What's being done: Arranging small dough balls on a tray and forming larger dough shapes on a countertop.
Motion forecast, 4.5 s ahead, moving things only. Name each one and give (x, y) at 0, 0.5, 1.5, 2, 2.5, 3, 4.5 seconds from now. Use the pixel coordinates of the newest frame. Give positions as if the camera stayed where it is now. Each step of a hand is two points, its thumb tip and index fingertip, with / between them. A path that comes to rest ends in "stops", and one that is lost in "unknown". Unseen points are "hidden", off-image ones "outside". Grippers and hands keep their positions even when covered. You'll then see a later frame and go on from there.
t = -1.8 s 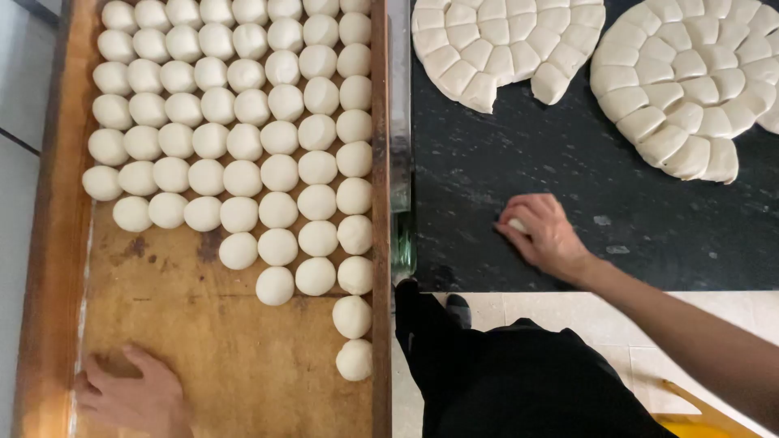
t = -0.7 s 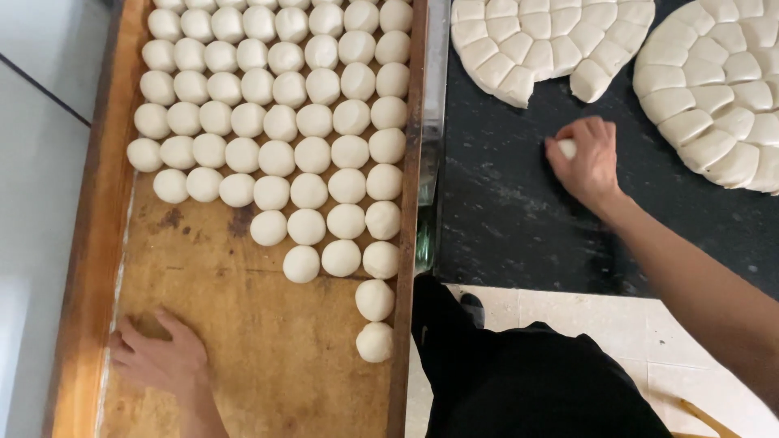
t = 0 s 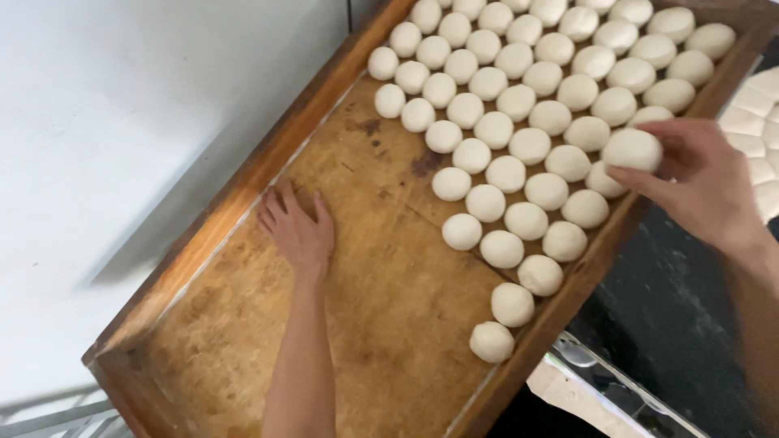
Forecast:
small white dough ball: (632, 152) (370, 85) (359, 92) stops
small white dough ball: hidden hidden outside outside (745, 329) (734, 338) outside
left hand: (318, 196)/(286, 181) (318, 192)/(285, 182) (347, 195)/(327, 186) (346, 198)/(328, 186) (339, 194)/(317, 186) (344, 195)/(320, 186) (331, 201)/(306, 188)
right hand: (623, 179)/(644, 133) (369, 95)/(359, 70) outside outside (747, 322)/(759, 317) (731, 322)/(746, 319) (754, 309)/outside

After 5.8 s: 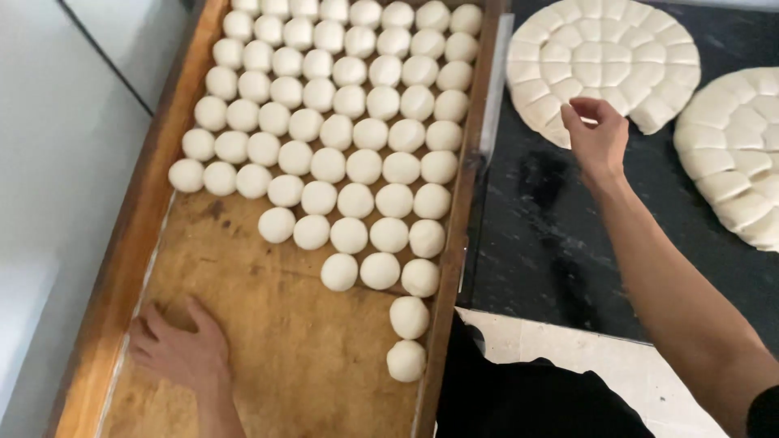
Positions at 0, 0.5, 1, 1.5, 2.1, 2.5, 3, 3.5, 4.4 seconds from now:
small white dough ball: (561, 130) (563, 125) (611, 177) (613, 211) (594, 174) (600, 214) (596, 209) (587, 199) (257, 213)
left hand: (191, 298)/(155, 306) (203, 288)/(168, 295) (205, 293)/(155, 295) (204, 292)/(153, 302) (201, 291)/(155, 299) (204, 293)/(158, 299) (201, 302)/(155, 303) (188, 301)/(139, 305) (193, 291)/(144, 295)
right hand: (567, 111)/(571, 107) (557, 118)/(573, 120) (598, 169)/(612, 164) (598, 207)/(613, 200) (575, 166)/(591, 165) (583, 213)/(596, 208) (581, 205)/(592, 200) (579, 217)/(592, 188) (264, 147)/(244, 113)

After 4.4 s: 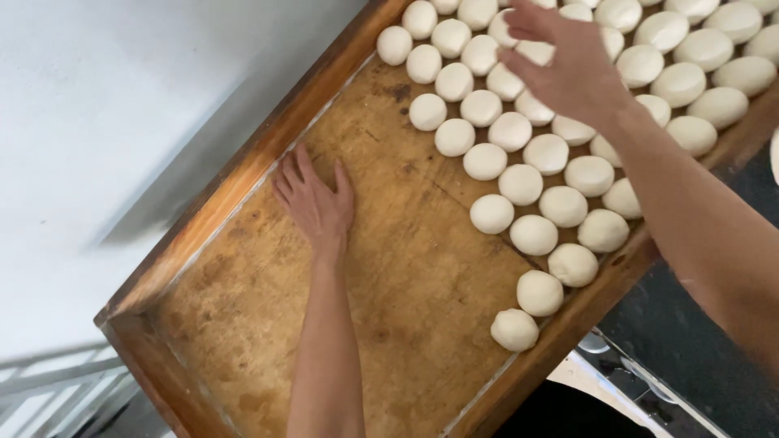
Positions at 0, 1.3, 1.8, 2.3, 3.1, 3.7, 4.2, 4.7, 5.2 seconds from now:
small white dough ball: hidden outside (769, 366) (751, 346) outside outside outside (756, 165) (398, 102)
left hand: (339, 163)/(299, 143) (345, 177)/(314, 164) unknown
right hand: (505, 55)/(510, 6) outside (759, 357)/(776, 355) (747, 340)/(760, 335) outside outside outside (739, 195)/outside (404, 118)/(380, 61)

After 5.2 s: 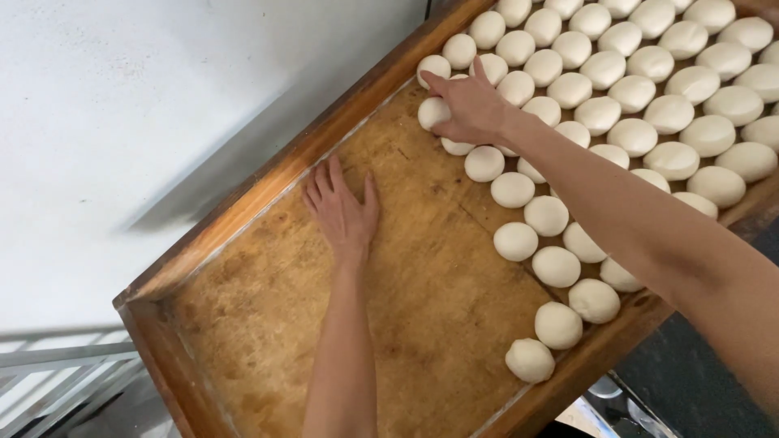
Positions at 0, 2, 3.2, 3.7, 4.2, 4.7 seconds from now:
left hand: (371, 175)/(333, 156) (380, 170)/(360, 152) (387, 169)/(356, 156) (393, 172)/(365, 157) (393, 170)/(369, 155) (367, 177)/(343, 157)
right hand: (439, 129)/(424, 75) outside outside outside outside outside

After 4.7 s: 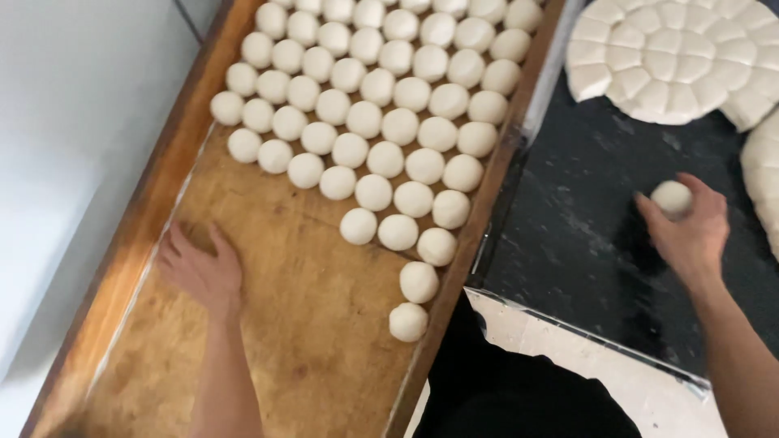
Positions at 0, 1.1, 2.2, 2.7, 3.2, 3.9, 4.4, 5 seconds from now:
small white dough ball: (671, 198) (243, 123) stops
small white dough ball: (683, 103) hidden (715, 94) (693, 222) (683, 218) (642, 194) (641, 187) (624, 210)
left hand: (215, 228)/(180, 220) (231, 204)/(175, 196) unknown
right hand: (644, 203)/(683, 181) (284, 69)/(260, 27) (717, 81)/(726, 101) (699, 225)/(719, 206) (675, 202)/(693, 207) (629, 183)/(646, 189) (630, 176)/(647, 180) (614, 201)/(627, 202)

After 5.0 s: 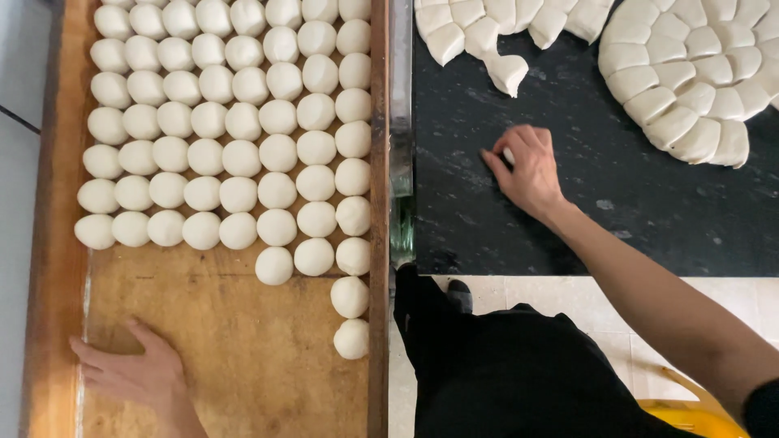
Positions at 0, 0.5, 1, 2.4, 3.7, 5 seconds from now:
small white dough ball: (509, 155) (552, 150) (377, 231) (310, 288) stops
small white dough ball: (508, 73) (508, 73) (508, 73) (542, 151) (483, 170) (510, 147)
left hand: (131, 322)/(75, 341) (136, 325)/(79, 346) (135, 330)/(69, 355) (132, 317)/(76, 335) (129, 319)/(69, 335) (130, 325)/(46, 355)
right hand: (491, 154)/(501, 151) (530, 156)/(544, 139) (383, 270)/(350, 234) (517, 156)/(527, 138) (460, 174)/(472, 169) (492, 168)/(495, 131)

